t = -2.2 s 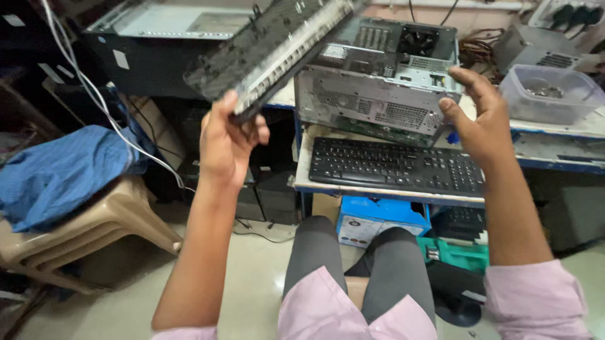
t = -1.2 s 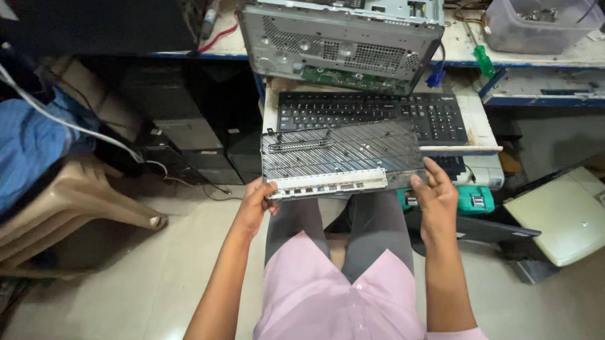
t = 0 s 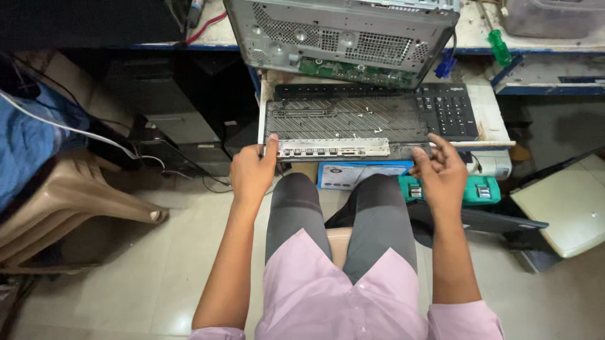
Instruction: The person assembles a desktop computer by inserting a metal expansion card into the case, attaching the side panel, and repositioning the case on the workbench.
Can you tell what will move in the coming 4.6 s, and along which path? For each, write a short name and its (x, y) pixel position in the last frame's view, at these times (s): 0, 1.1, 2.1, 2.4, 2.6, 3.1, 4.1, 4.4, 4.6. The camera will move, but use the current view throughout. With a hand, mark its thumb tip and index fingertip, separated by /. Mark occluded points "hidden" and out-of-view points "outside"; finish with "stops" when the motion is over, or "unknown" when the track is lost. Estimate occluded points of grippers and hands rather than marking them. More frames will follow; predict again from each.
small white plastic clip: hidden hidden hidden (373, 106) (381, 112) (501, 133) hidden hidden hidden
left hand: (274, 133)/(271, 154) (324, 134)/(336, 131) (329, 126)/(332, 119) (329, 124)/(331, 119) (331, 122)/(332, 116) (334, 117)/(333, 113) (338, 119)/(336, 116) (359, 116)/(361, 113) (359, 121)/(364, 118)
right hand: (417, 150)/(430, 134) (366, 133)/(348, 127) (364, 135)/(355, 125) (379, 108)/(375, 106) (389, 114)/(383, 112) (488, 128)/(493, 127) (380, 136)/(376, 132) (379, 134)/(374, 129) (378, 132)/(376, 125)

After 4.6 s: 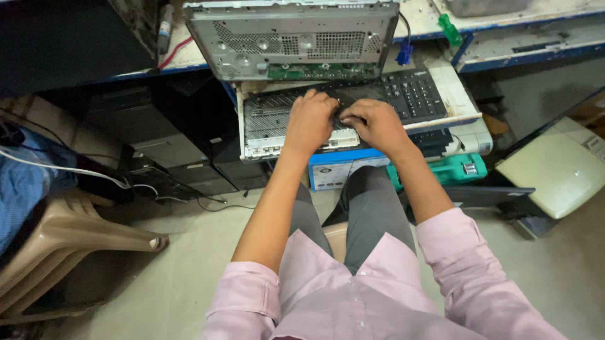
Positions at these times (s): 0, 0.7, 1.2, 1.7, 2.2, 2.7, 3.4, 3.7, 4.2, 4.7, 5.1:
left hand: (329, 114)/(334, 110) (335, 113)/(333, 109) (344, 113)/(344, 104) (380, 120)/(387, 107) (337, 107)/(340, 88) (333, 113)/(334, 94) (329, 106)/(338, 96) (328, 103)/(336, 95) (327, 103)/(334, 97) (328, 103)/(333, 94) (396, 111)/(399, 108)
right hand: (348, 121)/(345, 115) (345, 122)/(342, 115) (370, 103)/(367, 97) (391, 101)/(376, 91) (407, 83)/(411, 104) (453, 89)/(450, 91) (446, 101)/(440, 94) (444, 100)/(439, 93) (342, 113)/(346, 106) (342, 104)/(345, 98) (437, 96)/(441, 95)

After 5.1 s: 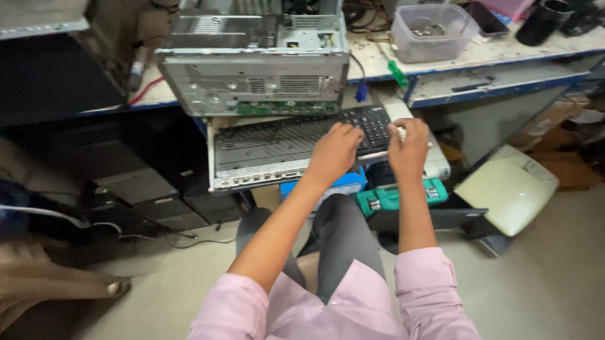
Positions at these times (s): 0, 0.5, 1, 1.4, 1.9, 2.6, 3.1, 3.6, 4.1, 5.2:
black ribbed computer front panel: (285, 154) (285, 154) (285, 154) (285, 154) (286, 162) (228, 215) (271, 177) (287, 160) (303, 162) (298, 159)
left hand: (355, 143)/(358, 141) (411, 142)/(413, 137) (329, 172)/(327, 151) (219, 202)/(198, 179) (211, 197)/(187, 179) (234, 182)/(212, 161) (204, 178)/(201, 168) (237, 184)/(240, 182) (264, 198)/(250, 166) (273, 196)/(244, 163)
right hand: (390, 128)/(393, 128) (417, 144)/(419, 138) (409, 143)/(411, 131) (376, 163)/(364, 144) (362, 173)/(356, 159) (293, 169)/(291, 148) (324, 193)/(335, 163) (341, 161)/(331, 142) (360, 160)/(363, 144) (356, 164)/(350, 151)

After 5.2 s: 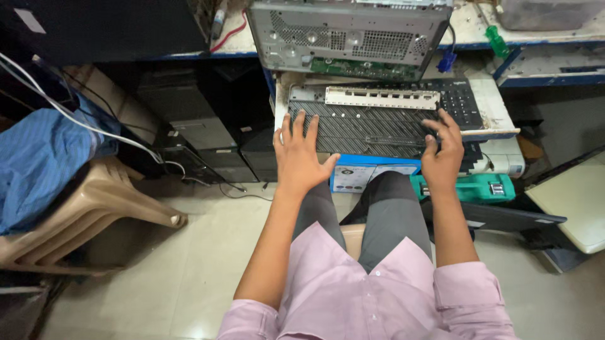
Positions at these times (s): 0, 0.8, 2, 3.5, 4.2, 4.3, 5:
left hand: (335, 155)/(313, 117) (330, 117)/(327, 112) (324, 115)/(323, 102) (330, 114)/(327, 107) (316, 108)/(317, 97) (303, 105)/(303, 86) (300, 110)/(304, 99)
right hand: (430, 138)/(426, 123) (425, 127)/(417, 120) (360, 108)/(363, 105) (344, 112)/(343, 107) (345, 115)/(344, 111) (344, 115)/(343, 110) (475, 79)/(478, 71)

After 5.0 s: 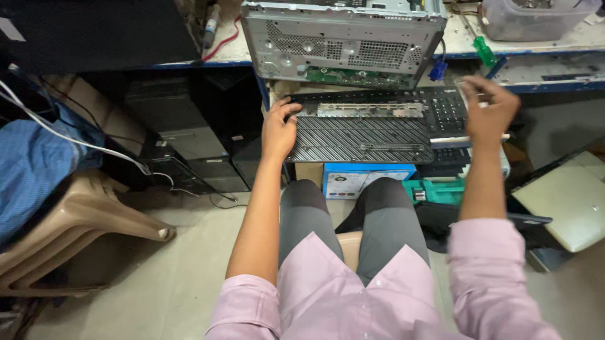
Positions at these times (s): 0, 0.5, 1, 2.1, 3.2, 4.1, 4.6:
black ribbed computer front panel: (359, 133) (356, 131) (355, 132) (358, 126) (364, 115) (362, 122) (361, 120)
left hand: (294, 117)/(297, 106) (292, 116)/(297, 103) (292, 117)/(297, 104) (281, 110)/(273, 91) (288, 100)/(274, 84) (278, 96)/(288, 89) (274, 93)/(288, 90)
right hand: (463, 86)/(466, 79) (483, 97)/(484, 92) (479, 101)/(480, 91) (417, 120)/(433, 112) (431, 109)/(444, 103) (438, 113)/(430, 106) (438, 111)/(430, 106)

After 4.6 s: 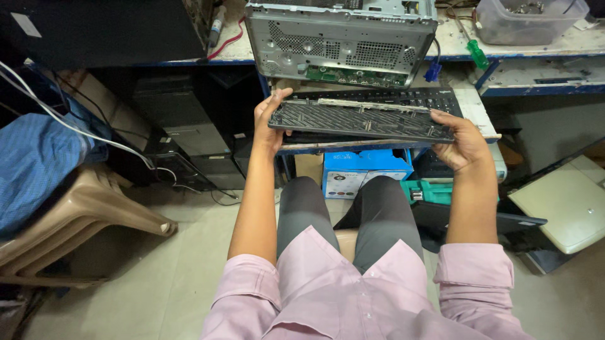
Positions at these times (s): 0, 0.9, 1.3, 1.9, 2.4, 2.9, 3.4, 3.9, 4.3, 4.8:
black ribbed computer front panel: (361, 120) (361, 128) (360, 126) (358, 125) (347, 118) (338, 119) (338, 106) (330, 106) (331, 107) (337, 92)
left hand: (278, 92)/(291, 90) (298, 101)/(299, 90) (300, 100)/(300, 88) (296, 100)/(296, 88) (270, 96)/(278, 84) (244, 95)/(268, 75) (276, 93)/(264, 77) (267, 90)/(257, 71) (266, 87)/(263, 70) (271, 85)/(262, 71)
right hand: (436, 113)/(428, 108) (406, 102)/(422, 88) (332, 129)/(349, 102) (433, 147)/(440, 136) (423, 118)/(422, 101) (406, 107)/(409, 94) (386, 109)/(411, 91) (383, 108)/(409, 91) (384, 108)/(411, 89) (391, 103)/(413, 86)

